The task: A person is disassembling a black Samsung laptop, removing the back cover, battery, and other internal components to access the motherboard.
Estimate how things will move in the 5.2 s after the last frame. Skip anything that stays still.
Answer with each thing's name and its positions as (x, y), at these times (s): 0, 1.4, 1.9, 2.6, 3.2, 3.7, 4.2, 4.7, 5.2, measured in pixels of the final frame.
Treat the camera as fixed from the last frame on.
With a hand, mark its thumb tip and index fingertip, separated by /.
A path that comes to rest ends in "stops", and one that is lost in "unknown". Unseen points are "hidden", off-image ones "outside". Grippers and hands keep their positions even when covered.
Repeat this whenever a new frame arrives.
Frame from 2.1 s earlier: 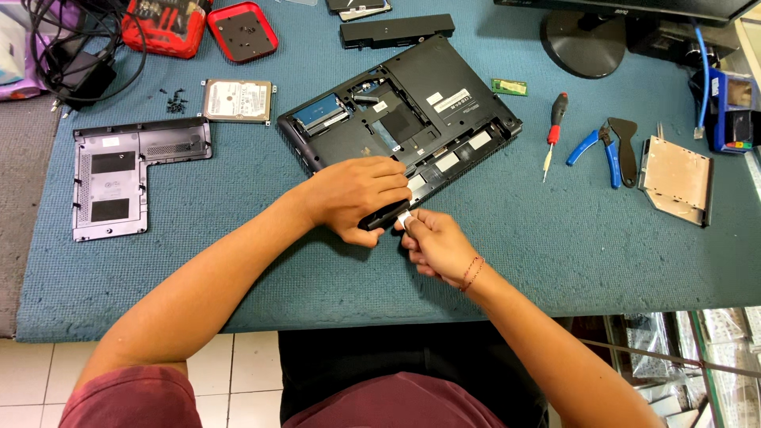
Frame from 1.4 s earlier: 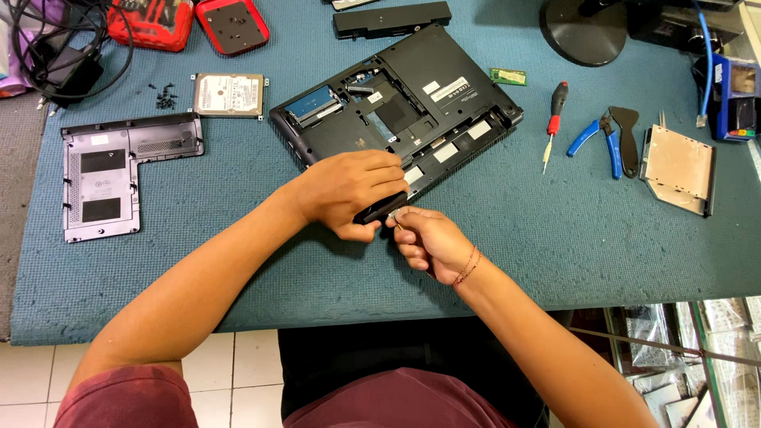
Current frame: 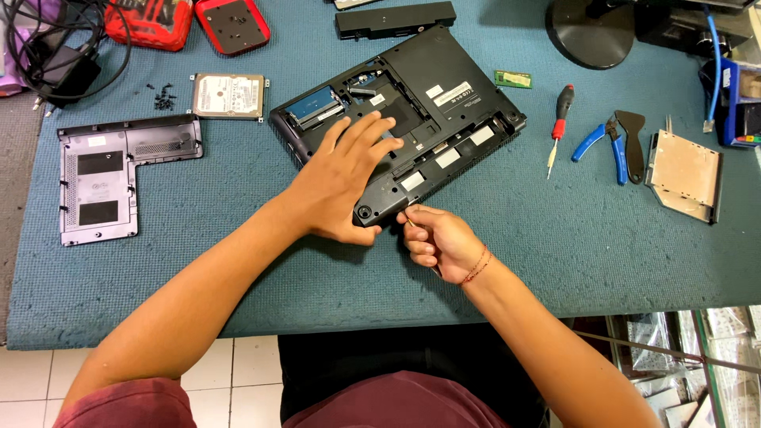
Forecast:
black Samsung laptop: (401, 119) (393, 105) (394, 106) (392, 109) (388, 109) (377, 105) (378, 107) (376, 117) (386, 128)
flat metal pry tool: (415, 229) (431, 190) (436, 207) (438, 202) (439, 198) (437, 202) (415, 219) (418, 230) (430, 235)
left hand: (376, 231)/(402, 144) (373, 225)/(376, 213) (383, 226)/(359, 246) (381, 242)/(363, 262) (290, 131)/(284, 123) (281, 140)/(292, 90) (295, 160)/(302, 92) (282, 141)/(285, 95) (297, 155)/(298, 117)
right hand: (408, 213)/(400, 217) (416, 200)/(416, 184) (402, 201)/(407, 192) (397, 201)/(406, 183) (396, 201)/(407, 186) (396, 208)/(403, 190) (387, 208)/(378, 195) (392, 211)/(382, 199) (428, 215)/(421, 203)

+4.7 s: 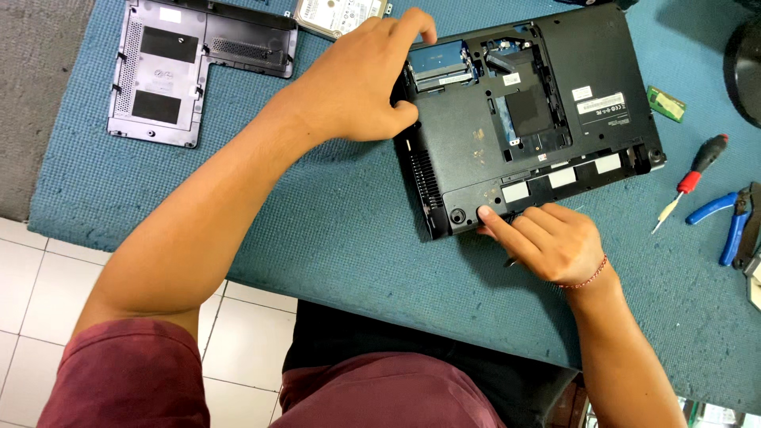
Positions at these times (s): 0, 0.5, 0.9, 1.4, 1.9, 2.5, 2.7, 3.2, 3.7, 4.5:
black Samsung laptop: (526, 117) (537, 129) (535, 127) (536, 133) (545, 138) (546, 132) (545, 130) (548, 129) (549, 123) (530, 136)
flat metal pry tool: (511, 260) (520, 269) (526, 276) (534, 284) (499, 280) (495, 267) (498, 266) (505, 269) (611, 214) (692, 173)
left hand: (399, 104)/(427, 48) (408, 127)/(427, 81) (480, 275)/(539, 232) (486, 284)/(502, 238) (505, 295)/(474, 266) (490, 284)/(467, 274) (490, 288)/(469, 275) (491, 283)/(477, 281) (512, 271)/(464, 285) (486, 267)/(467, 263)
right hand: (485, 225)/(483, 211) (523, 244)/(523, 230) (527, 246)/(530, 237) (527, 276)/(530, 270) (501, 282)/(488, 269) (496, 263)/(487, 275) (501, 257)/(502, 272) (503, 257)/(498, 272) (621, 211)/(604, 205) (671, 155)/(679, 143)

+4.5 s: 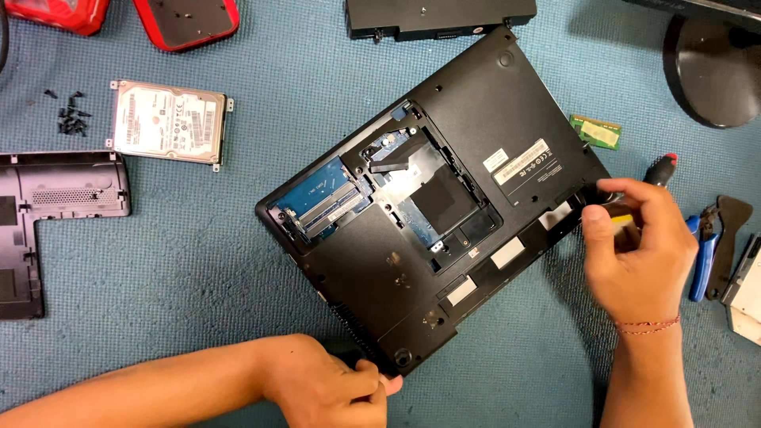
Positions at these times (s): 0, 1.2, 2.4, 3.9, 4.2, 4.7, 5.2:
black Samsung laptop: (434, 200) (432, 197) (431, 226) stops
flat metal pry tool: (623, 226) (585, 298) stops
red and black screwdriver: (658, 175) (658, 175) (679, 192) (513, 232) (499, 226) (490, 260) (500, 230)
left hand: (391, 384)/(372, 380) (431, 420)/(390, 402) (654, 261)/(636, 216) (437, 182)/(382, 199) (441, 184)/(426, 191) (499, 322)/(636, 357) (580, 279)/(510, 284)
right hand: (595, 206)/(604, 189) (726, 230)/(749, 221) (704, 188)/(755, 154) (519, 253)/(551, 216) (465, 241)/(534, 229) (457, 261)/(474, 251) (473, 263)/(470, 268)

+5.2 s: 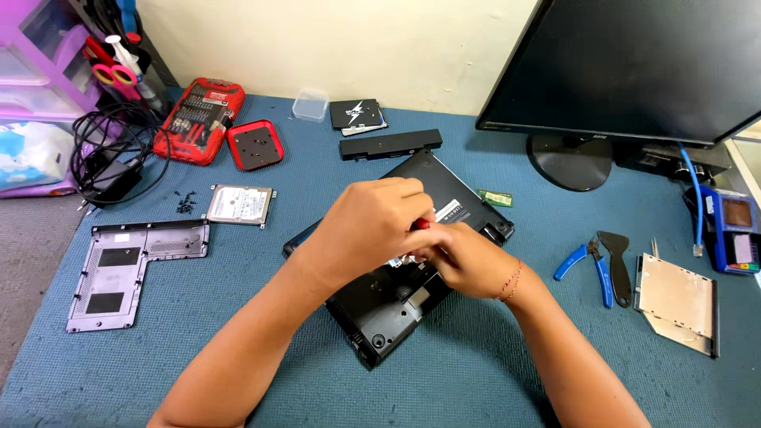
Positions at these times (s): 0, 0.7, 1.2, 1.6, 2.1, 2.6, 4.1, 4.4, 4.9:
red and black screwdriver: (421, 226) (421, 233) (416, 231) (414, 231) (417, 240) (420, 231) (421, 235) (417, 232) (482, 187)
left hand: (441, 220)/(412, 225) (430, 226)/(450, 214) (445, 228)/(416, 210) (453, 235)/(407, 213) (431, 236)/(417, 228) (452, 235)/(423, 211) (433, 227)/(417, 222) (451, 241)/(403, 212) (399, 216)/(410, 195)
right hand: (417, 256)/(415, 258) (409, 246)/(412, 238) (411, 274)/(412, 214) (409, 253)/(413, 226) (424, 250)/(411, 232) (410, 247)/(406, 225) (405, 264)/(423, 248) (412, 250)/(428, 256) (479, 197)/(485, 157)

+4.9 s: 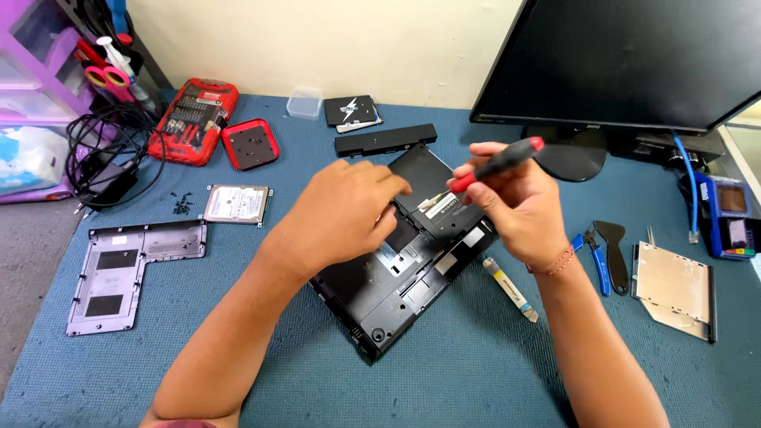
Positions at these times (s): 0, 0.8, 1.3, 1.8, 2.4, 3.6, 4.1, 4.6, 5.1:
flat metal pry tool: (510, 289) (510, 289) (510, 289) (510, 289) (510, 289) (510, 289) (510, 289) (513, 288) (496, 278)
red and black screwdriver: (473, 177) (497, 167) (412, 203) (213, 180) (213, 175) (565, 193) (534, 215) stops
left hand: (391, 208)/(402, 188) (407, 180)/(400, 178) (336, 205)/(340, 206) (147, 178)/(155, 180) (165, 188)/(153, 177) (387, 226)/(406, 232) (381, 239)/(392, 233) (384, 254)/(384, 252) (377, 283)/(380, 246)
right hand: (470, 187)/(475, 148) (496, 174)/(504, 154) (401, 217)/(417, 209) (184, 192)/(200, 178) (185, 189)/(196, 177) (573, 206)/(576, 188) (533, 245)/(541, 220) (507, 288)/(510, 270) (499, 283)/(492, 268)

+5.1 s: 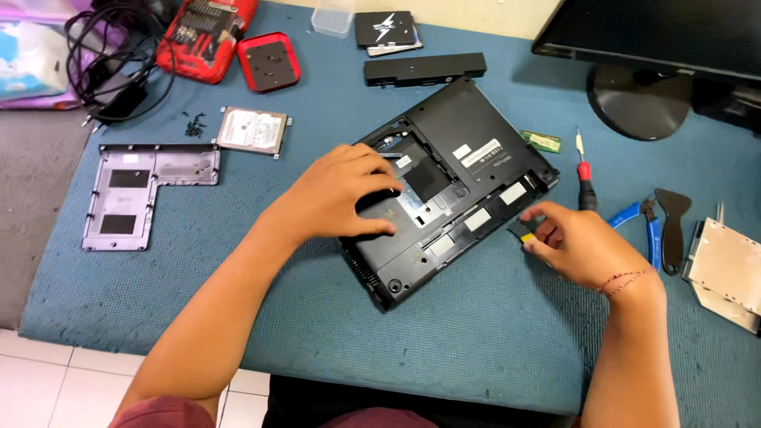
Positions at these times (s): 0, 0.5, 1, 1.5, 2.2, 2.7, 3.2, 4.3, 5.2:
black Samsung laptop: (434, 190) (432, 188) (435, 192) (434, 187) (425, 189) (414, 166) (415, 195) (405, 189) (409, 192)
flat metal pry tool: (527, 238) (535, 219) (543, 203) (550, 188) (544, 169) (524, 139) (498, 131) (527, 225) (537, 242)
left hand: (393, 230)/(401, 189) (372, 219)/(370, 134) (382, 187)/(366, 135) (352, 282)/(372, 161) (405, 175)/(376, 131) (358, 123)/(335, 112) (365, 168)/(334, 176) (481, 305)/(496, 264) (485, 309)/(506, 279)
right hand: (529, 244)/(524, 227) (534, 208)/(554, 208) (523, 211)/(549, 202) (518, 196)/(530, 180) (509, 175)/(513, 164) (498, 137)/(510, 115) (473, 137)/(473, 127) (524, 227)/(519, 214) (546, 208)/(500, 217)

